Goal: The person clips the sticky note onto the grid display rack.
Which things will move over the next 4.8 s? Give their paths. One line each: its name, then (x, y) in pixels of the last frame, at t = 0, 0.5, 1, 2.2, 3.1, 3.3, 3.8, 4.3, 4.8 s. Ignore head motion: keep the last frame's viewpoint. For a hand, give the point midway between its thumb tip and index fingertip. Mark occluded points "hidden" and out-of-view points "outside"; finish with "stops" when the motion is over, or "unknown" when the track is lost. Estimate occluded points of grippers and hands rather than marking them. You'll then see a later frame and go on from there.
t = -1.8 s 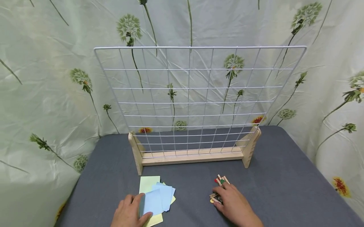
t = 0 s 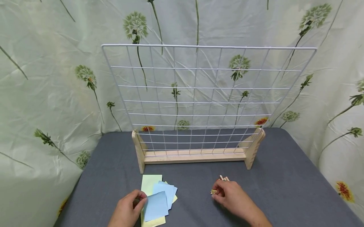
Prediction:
blue sticky note: (155, 206) (155, 196) (155, 179) (159, 157) (158, 150) stops
wooden clothespin with yellow decoration: (214, 192) (206, 183) (196, 167) (172, 150) (160, 144) (159, 144) (159, 143) stops
left hand: (144, 201) (143, 191) (143, 176) (147, 155) (148, 147) (148, 147) (148, 146) (148, 146) (145, 146)
right hand: (211, 196) (204, 186) (193, 170) (170, 151) (158, 144) (157, 143) (156, 143) (155, 143) (160, 144)

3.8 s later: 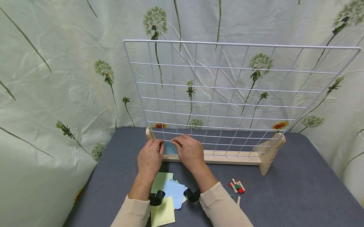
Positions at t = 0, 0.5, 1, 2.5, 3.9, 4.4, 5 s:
left hand: (161, 144) (162, 144) (159, 144) (163, 184) (149, 207) (151, 211) (151, 211)
right hand: (170, 142) (169, 142) (173, 142) (229, 176) (240, 188) (240, 185) (239, 183)

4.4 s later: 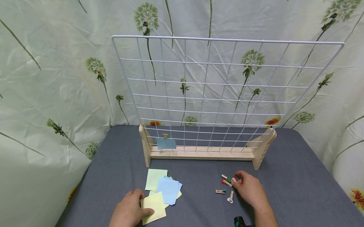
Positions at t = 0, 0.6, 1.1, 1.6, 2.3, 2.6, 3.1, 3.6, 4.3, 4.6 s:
yellow sticky note: (154, 208) (153, 209) (155, 209) (169, 199) (179, 187) (179, 186) (181, 175) (187, 158) (189, 150) (189, 148)
wooden clothespin with red decoration: (237, 178) (235, 175) (234, 174) (233, 172) (233, 170) (229, 169) (220, 163) (207, 151) (199, 141) (197, 140)
left hand: (146, 208) (146, 208) (148, 205) (159, 195) (170, 185) (170, 184) (172, 175) (178, 158) (182, 147) (181, 145)
right hand: (233, 181) (233, 178) (232, 176) (231, 173) (231, 173) (227, 173) (219, 166) (205, 155) (197, 142) (196, 141)

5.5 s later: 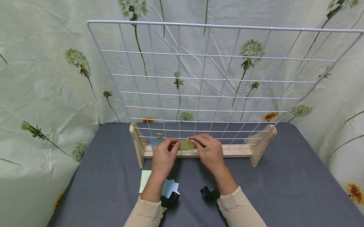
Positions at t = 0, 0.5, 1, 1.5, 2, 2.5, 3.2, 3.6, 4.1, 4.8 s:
left hand: (178, 142) (176, 141) (175, 141) (175, 141) (173, 147) (167, 158) (164, 162) (158, 175) (157, 185) (158, 190)
right hand: (188, 140) (187, 140) (188, 139) (191, 138) (202, 149) (224, 165) (227, 167) (228, 179) (230, 186) (230, 193)

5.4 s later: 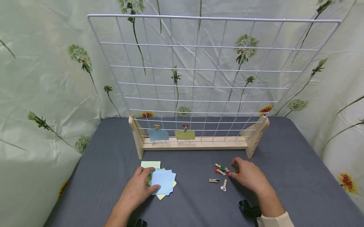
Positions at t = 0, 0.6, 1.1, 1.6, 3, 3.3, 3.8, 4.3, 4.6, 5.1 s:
blue sticky note: (162, 182) (162, 182) (162, 183) (162, 183) (166, 182) (166, 181) (168, 180) (172, 179) (176, 177) (185, 171)
wooden clothespin with red decoration: (229, 172) (228, 173) (228, 171) (228, 171) (229, 169) (230, 166) (230, 165) (231, 161) (231, 158) (232, 155)
left hand: (155, 179) (154, 182) (153, 181) (152, 179) (154, 177) (154, 177) (156, 176) (161, 175) (165, 174) (175, 168)
right hand: (230, 172) (228, 176) (227, 176) (228, 175) (229, 171) (229, 168) (230, 165) (232, 162) (232, 160) (233, 156)

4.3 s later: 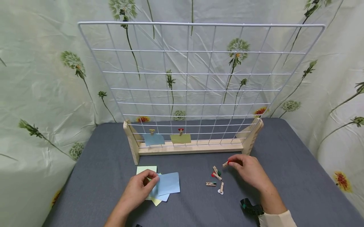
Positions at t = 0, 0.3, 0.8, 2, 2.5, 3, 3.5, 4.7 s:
blue sticky note: (168, 183) (172, 181) (181, 175) (196, 160) (198, 155) (200, 151) (204, 147) (204, 141)
wooden clothespin with red decoration: (227, 163) (227, 161) (227, 157) (219, 148) (216, 145) (213, 142) (214, 139) (209, 134)
left hand: (157, 180) (161, 179) (171, 172) (187, 157) (189, 152) (192, 148) (197, 143) (197, 138)
right hand: (228, 164) (228, 162) (229, 159) (220, 149) (217, 145) (216, 142) (217, 139) (210, 134)

